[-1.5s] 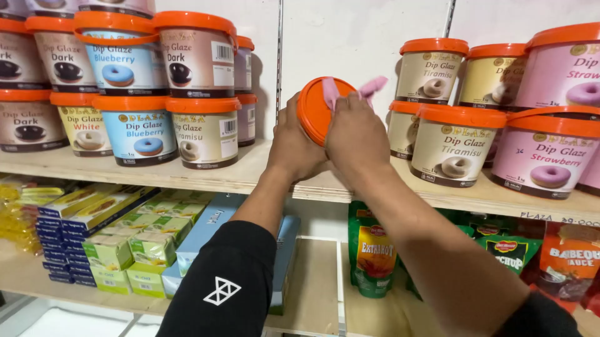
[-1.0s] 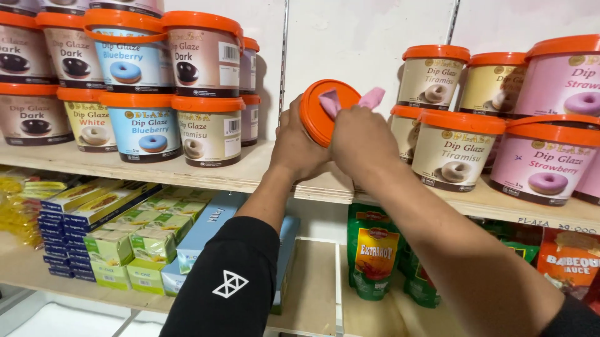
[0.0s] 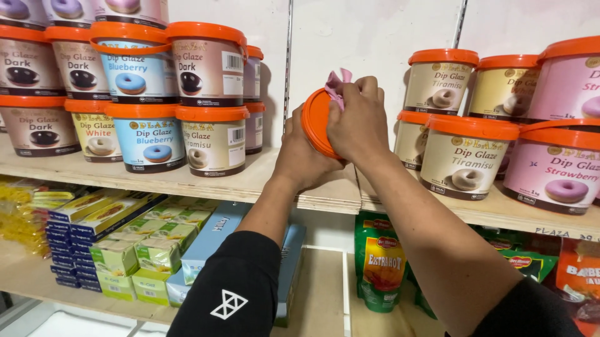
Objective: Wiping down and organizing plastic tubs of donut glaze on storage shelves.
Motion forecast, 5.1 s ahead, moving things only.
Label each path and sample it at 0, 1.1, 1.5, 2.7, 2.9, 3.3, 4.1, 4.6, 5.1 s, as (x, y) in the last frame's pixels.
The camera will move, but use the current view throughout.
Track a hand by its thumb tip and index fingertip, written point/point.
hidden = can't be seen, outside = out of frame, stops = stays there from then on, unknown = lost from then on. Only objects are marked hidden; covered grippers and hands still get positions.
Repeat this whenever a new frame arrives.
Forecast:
yellow White dip glaze tub: (324, 124) (328, 127) (342, 118) (319, 136) (323, 141) (328, 143) (328, 144) (330, 138) (322, 140)
pink cloth: (337, 84) (349, 106) (276, 143) (354, 116) (361, 119) (367, 119) (380, 119) (383, 104) (370, 109)
left hand: (349, 160)/(312, 100) (349, 164)/(314, 113) (331, 160)/(312, 120) (339, 149)/(286, 126) (329, 143)/(296, 117) (334, 152)/(316, 129) (339, 146)/(297, 122) (340, 155)/(319, 119) (339, 140)/(287, 127)
right hand: (333, 103)/(341, 90) (354, 114)/(355, 111) (284, 127)/(280, 124) (353, 123)/(340, 143) (355, 122)/(346, 139) (353, 129)/(340, 132) (360, 127)/(353, 141) (361, 124)/(356, 138) (364, 123)/(351, 145)

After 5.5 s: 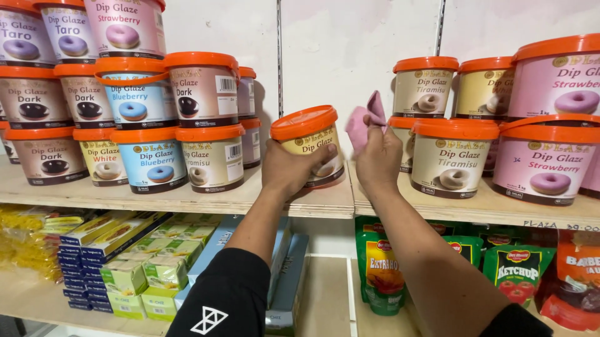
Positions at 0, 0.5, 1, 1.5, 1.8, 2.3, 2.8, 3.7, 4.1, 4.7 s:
yellow White dip glaze tub: (309, 145) (299, 120) (305, 124) (388, 82) (436, 65) (468, 75) (468, 77) (463, 85) stops
pink cloth: (363, 124) (332, 175) (333, 187) (333, 187) (354, 181) (362, 179) (361, 178) (344, 169) (288, 170) (231, 182)
left hand: (335, 151)/(314, 146) (328, 138)/(286, 113) (327, 137)/(291, 113) (365, 192)/(330, 140) (364, 188)/(336, 159) (364, 187)/(335, 167) (365, 185)/(338, 169) (335, 157)/(334, 157) (299, 142)/(307, 145) (225, 93)/(163, 44)
right hand: (369, 126)/(353, 125) (354, 120)/(333, 156) (305, 168)/(359, 88) (357, 108)/(392, 94) (405, 88)/(441, 67) (442, 97)/(481, 80) (441, 101)/(484, 80) (340, 168)/(351, 115) (299, 183)/(304, 130) (270, 191)/(281, 183)

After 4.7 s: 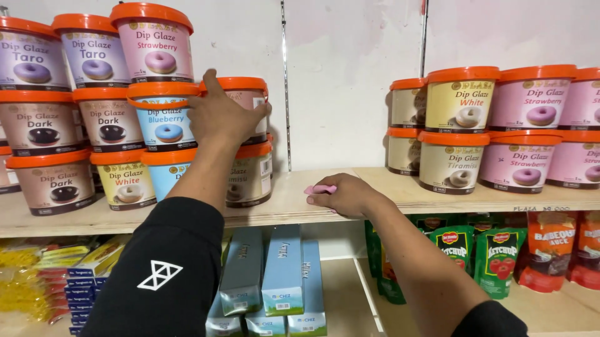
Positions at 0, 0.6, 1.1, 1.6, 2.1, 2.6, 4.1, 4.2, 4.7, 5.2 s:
pink cloth: (321, 190) (313, 191) (355, 180) (320, 136) (298, 160) (317, 128) (278, 164) (267, 175) (314, 133) (316, 127)
brown Dark dip glaze tub: (242, 110) (259, 93) (348, 141) (335, 158) (335, 146) (334, 153) (327, 140) (332, 144) (321, 148) (322, 150)
left hand: (265, 110)/(205, 65) (281, 112)/(232, 72) (349, 175)/(323, 137) (353, 187)/(320, 141) (298, 147)/(312, 150) (337, 178)/(314, 145) (315, 153)/(318, 141) (328, 159)/(321, 144) (333, 164)/(310, 148) (338, 172)/(311, 146)
right hand: (309, 199)/(312, 192) (308, 203)/(313, 192) (373, 155)/(375, 160) (336, 125)/(344, 109) (305, 150)/(308, 147) (314, 141)/(317, 116) (289, 166)/(289, 149) (285, 165)/(286, 151) (322, 147)/(330, 135) (321, 129)/(326, 128)

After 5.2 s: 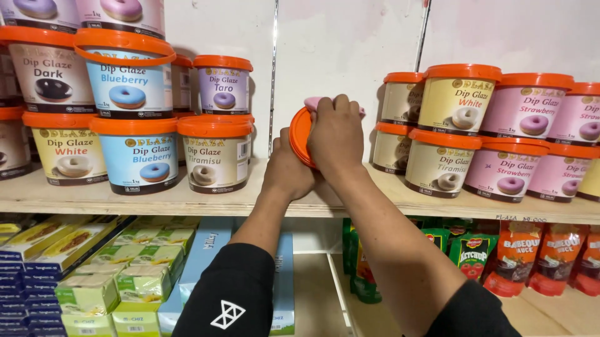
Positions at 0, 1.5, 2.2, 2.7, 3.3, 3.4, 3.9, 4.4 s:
pink cloth: (317, 104) hidden hidden hidden (336, 156) (336, 156) (338, 158) (352, 145)
brown Dark dip glaze tub: (311, 137) (318, 156) (311, 152) (312, 150) (307, 149) (306, 151) (309, 152) (317, 152)
left hand: (327, 164)/(299, 131) (328, 153)/(297, 135) (329, 163)/(285, 139) (330, 167)/(281, 143) (323, 160)/(284, 133) (328, 166)/(282, 136) (328, 168)/(272, 141) (327, 169)/(304, 147)
right hand: (314, 113)/(319, 112) (357, 129)/(335, 135) (346, 127)/(340, 133) (353, 121)/(334, 130) (347, 121)/(324, 132) (348, 121)/(321, 129) (353, 128)/(329, 146) (346, 145)/(347, 148)

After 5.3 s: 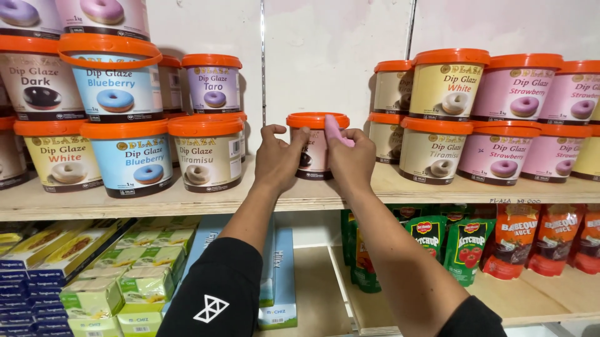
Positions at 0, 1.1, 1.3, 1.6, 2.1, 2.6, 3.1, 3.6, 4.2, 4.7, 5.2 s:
pink cloth: (336, 132) (293, 146) (295, 148) (296, 153) hidden hidden hidden hidden hidden hidden hidden
brown Dark dip glaze tub: (317, 145) (321, 145) (325, 143) (326, 141) (317, 139) (312, 134) (309, 135) (308, 133) (307, 134) (306, 134) (305, 119)
left hand: (308, 134)/(280, 130) (306, 146)/(294, 142) (303, 157)/(294, 143) (306, 165)/(298, 149) (289, 167)/(287, 151) (294, 171)/(294, 158) (296, 174)/(296, 156) (297, 174)/(295, 169) (297, 174)/(295, 165) (301, 172)/(296, 161) (301, 167)/(292, 156)
right hand: (327, 131)/(333, 141) (310, 142)/(337, 112) (317, 139)/(340, 116) (325, 137)/(341, 116) (310, 141)/(335, 116) (306, 137)/(330, 103) (315, 127)/(325, 111) (313, 127)/(322, 111) (314, 128)/(322, 112) (318, 130)/(325, 110) (270, 123)/(278, 107)

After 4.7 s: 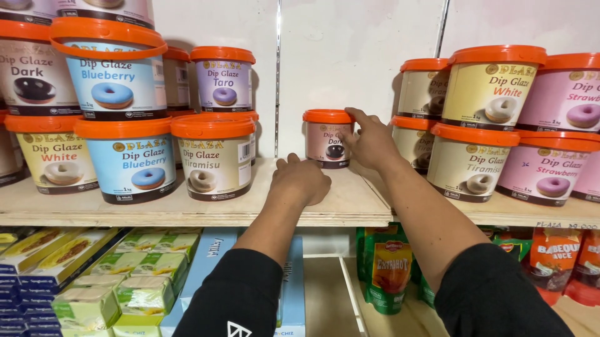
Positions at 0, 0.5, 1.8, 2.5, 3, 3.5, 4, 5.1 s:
pink cloth: hidden hidden hidden (264, 89) (341, 104) (357, 92) (332, 95) (345, 101)
brown Dark dip glaze tub: (328, 139) (330, 124) (330, 124) (330, 124) (330, 124) hidden hidden hidden
beige Tiramisu dip glaze tub: (216, 156) (216, 156) (276, 114) (328, 126) (321, 155) (334, 129) (322, 131) (327, 134)
left hand: (321, 181)/(315, 168) (321, 177)/(311, 162) (332, 177)/(329, 165) (278, 120)/(249, 89) (344, 132)/(291, 84) (355, 169)/(301, 95) (349, 172)/(312, 107) (349, 169)/(300, 122)
right hand: (341, 135)/(349, 112) (289, 127)/(298, 109) (294, 106)/(313, 96) (346, 112)/(363, 98) (344, 117)/(353, 93) (359, 107)/(356, 87) (338, 118)/(329, 104) (343, 114)/(347, 105)

